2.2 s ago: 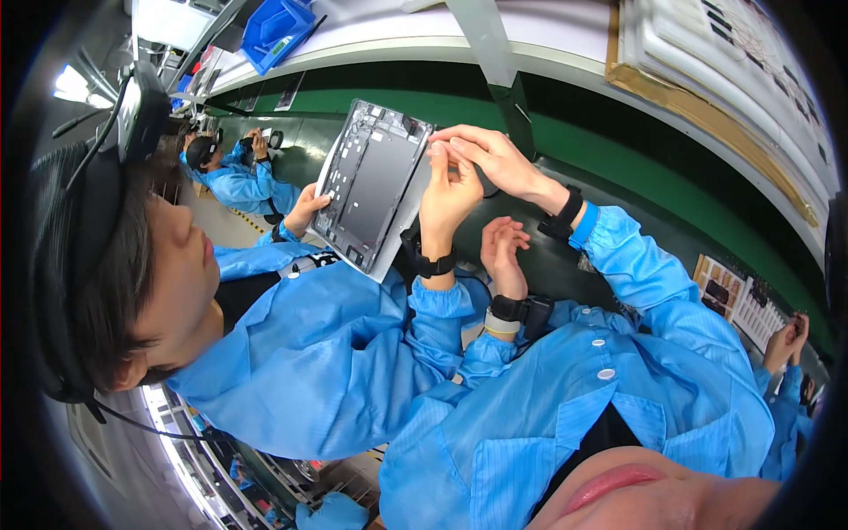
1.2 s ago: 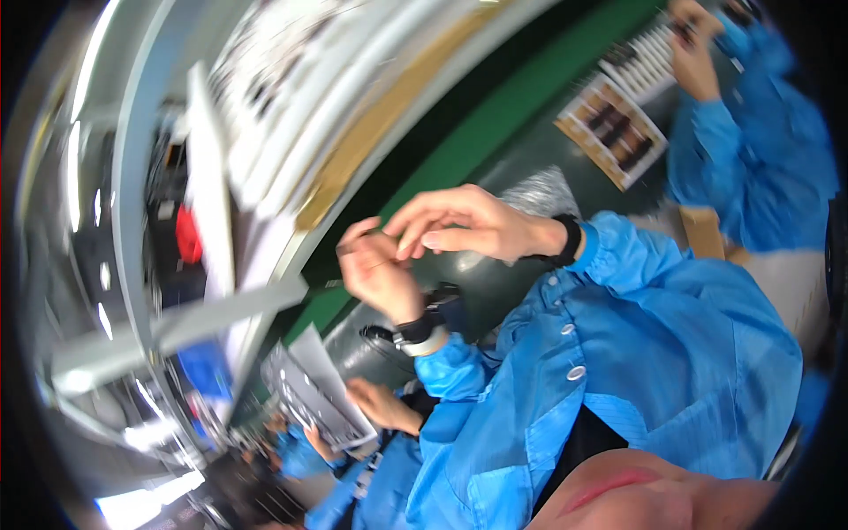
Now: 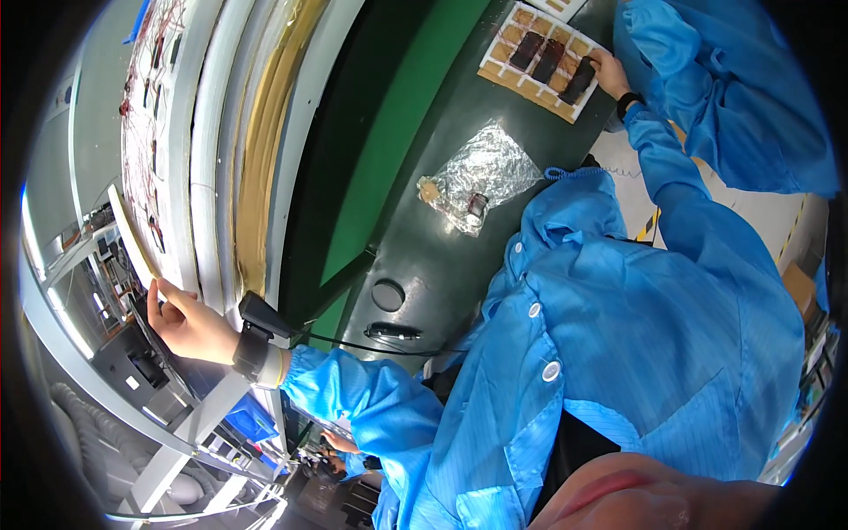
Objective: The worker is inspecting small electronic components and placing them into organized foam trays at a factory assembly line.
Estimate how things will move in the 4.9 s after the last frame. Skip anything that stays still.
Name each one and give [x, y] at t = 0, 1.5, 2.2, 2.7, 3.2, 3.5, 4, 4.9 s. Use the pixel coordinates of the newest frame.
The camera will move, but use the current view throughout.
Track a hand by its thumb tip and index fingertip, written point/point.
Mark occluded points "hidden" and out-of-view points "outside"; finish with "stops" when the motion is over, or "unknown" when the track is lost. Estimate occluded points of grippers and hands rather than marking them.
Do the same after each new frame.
small black speaker module with red wires: hidden hidden hidden hidden [603, 105] [608, 111] [436, 270] [334, 428]
left hand: [161, 280]/[157, 282] [371, 261]/[369, 251] [431, 239]/[426, 230] [463, 231]/[460, 225] [479, 231]/[477, 227] [491, 225]/[488, 219] [443, 274]/[437, 254] [325, 432]/[334, 428]
right hand: [590, 59]/[588, 53] [599, 59]/[597, 55] [595, 56]/[598, 53] [591, 80]/[598, 69] [596, 105]/[601, 94] [601, 109]/[605, 102] [448, 273]/[435, 273] [334, 331]/[345, 328]

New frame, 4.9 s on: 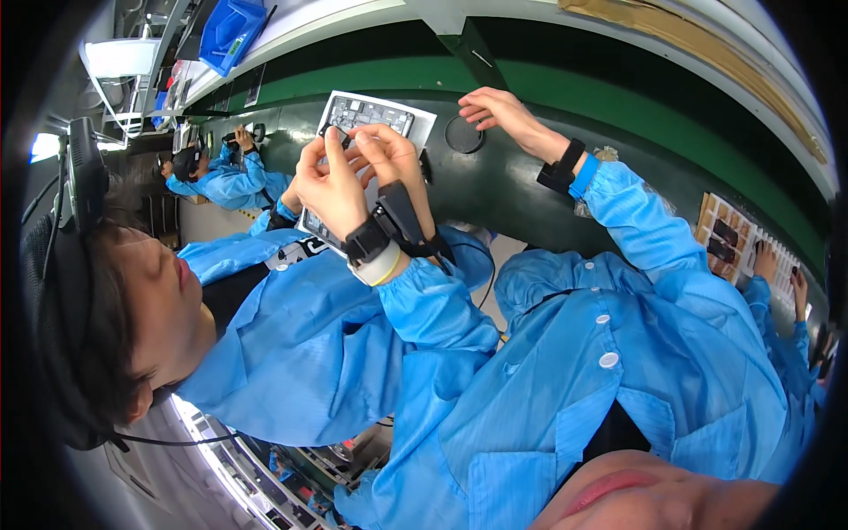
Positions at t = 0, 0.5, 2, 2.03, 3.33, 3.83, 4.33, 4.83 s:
small black speaker module with red wires: [341, 138] [370, 128] hidden hidden hidden [639, 219] [681, 229] [687, 230]
small black and silver speaker module: hidden hidden hidden hidden [597, 209] [617, 212] [651, 219] [654, 220]
left hand: [332, 129]/[335, 138] [362, 125]/[353, 132] [610, 187]/[610, 186] [609, 187]/[609, 186] [598, 217]/[604, 199] [624, 225]/[634, 208] [660, 239]/[673, 213] [663, 239]/[680, 214]
right hand: [469, 94]/[464, 104] [438, 116]/[429, 130] [602, 198]/[591, 197] [601, 199]/[591, 198] [633, 236]/[627, 237] [634, 222]/[634, 221] [676, 238]/[678, 224] [680, 238]/[683, 221]

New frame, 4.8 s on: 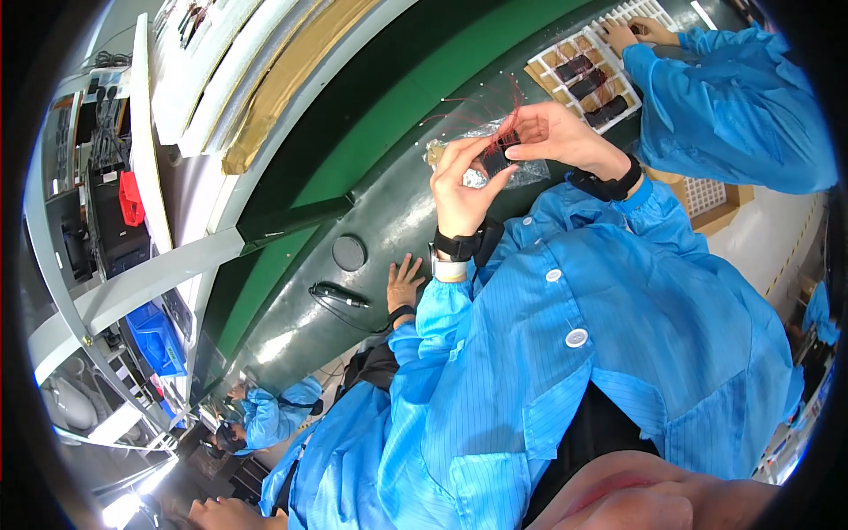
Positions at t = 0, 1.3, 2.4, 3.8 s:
small black speaker module with red wires: [510, 140] hidden hidden [526, 133]
small black and silver speaker module: [494, 160] [456, 194] [457, 170] [471, 137]
left hand: [508, 170]/[490, 139] [424, 272]/[426, 260] [474, 165]/[457, 157] [488, 145]/[475, 115]

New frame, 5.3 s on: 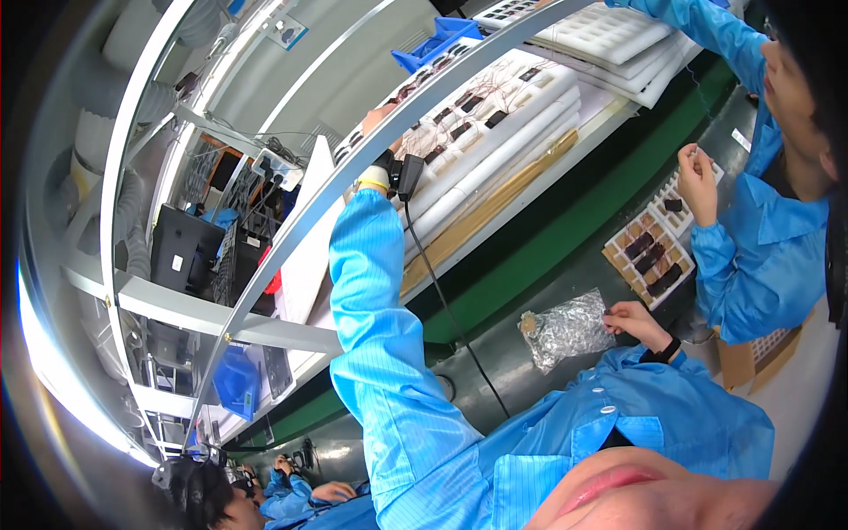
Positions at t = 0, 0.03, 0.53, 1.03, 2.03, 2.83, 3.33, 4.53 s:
small black speaker module with red wires: [608, 314] [606, 314] [610, 315] [617, 318] [623, 292] [595, 276] [597, 252] [454, 90]
left hand: [401, 115]/[400, 109] [398, 114]/[397, 109] [387, 107]/[389, 106] [422, 117]/[416, 111] [408, 128]/[413, 119] [598, 289]/[596, 274] [591, 248]/[596, 241] [458, 79]/[457, 75]
right hand: [605, 319]/[605, 322] [605, 319]/[605, 322] [608, 318]/[608, 321] [614, 320]/[614, 322] [622, 303]/[618, 289] [597, 294]/[592, 278] [603, 293]/[597, 277] [634, 318]/[630, 321]

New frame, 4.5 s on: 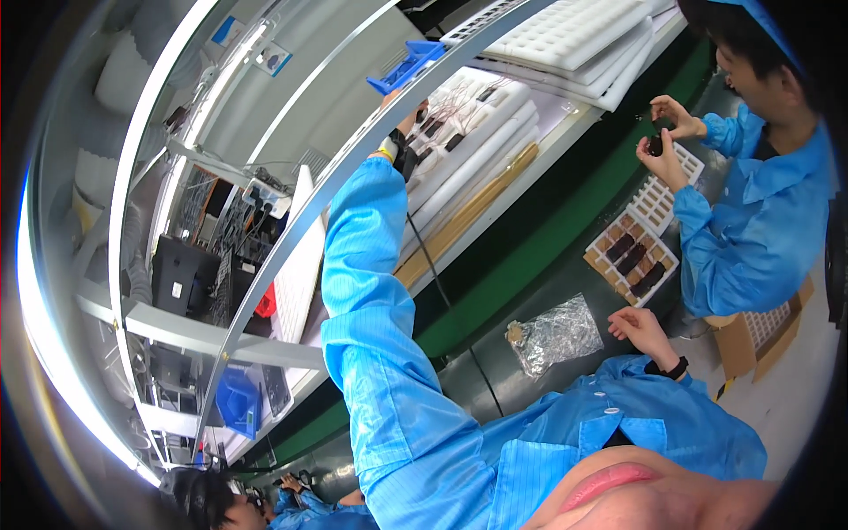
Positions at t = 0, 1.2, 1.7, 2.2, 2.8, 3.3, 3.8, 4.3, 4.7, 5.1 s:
white foam tray with empty slots: [299, 265] [299, 265] [299, 265] [288, 266] [288, 212] [319, 207] [393, 173] [406, 164] [403, 170] [394, 173]
left hand: [424, 103]/[423, 99] [418, 96]/[404, 91] [371, 189]/[355, 168] [311, 266]/[292, 249] [314, 216]/[308, 187] [359, 211]/[361, 176] [484, 123]/[453, 97] [341, 281]/[320, 275] [330, 289]/[332, 274] [316, 292]/[322, 281]
right hand: [615, 319]/[611, 322] [609, 316]/[606, 319] [592, 319]/[590, 322] [583, 328]/[581, 328] [582, 327]/[579, 327] [583, 321]/[580, 322] [575, 327]/[572, 327] [568, 172]/[560, 154] [528, 79]/[523, 75] [509, 86]/[514, 85]

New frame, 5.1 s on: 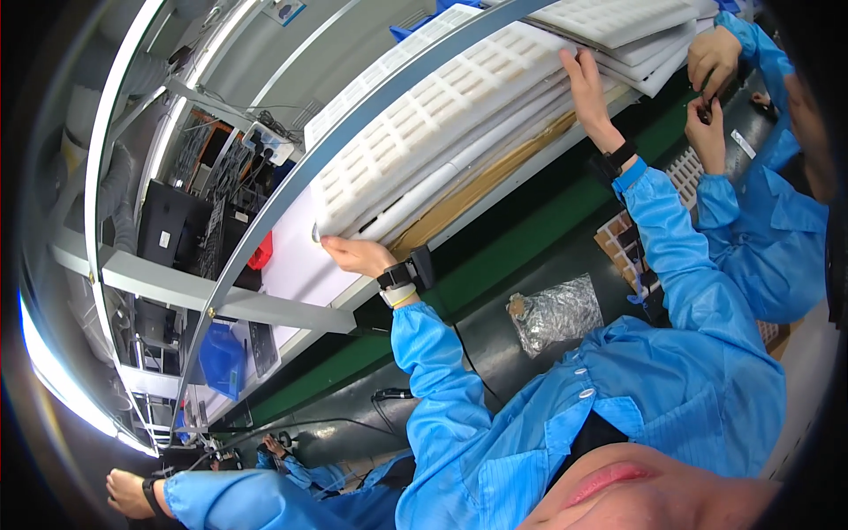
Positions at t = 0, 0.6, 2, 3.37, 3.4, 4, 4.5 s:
clear plastic bag: [555, 314] [555, 314] [555, 314] [555, 314] [555, 314] [567, 313] [534, 306]
left hand: [322, 240]/[328, 229] [319, 260]/[329, 239] [361, 232]/[352, 224] [462, 293]/[471, 286] [480, 295]/[485, 290] [543, 348]/[536, 352] [501, 326]/[498, 327]
right hand: [561, 52]/[562, 53] [579, 78]/[576, 74] [558, 120]/[562, 99] [596, 224]/[589, 245] [598, 243]/[594, 271] [614, 321]/[616, 319] [588, 310]/[591, 311]

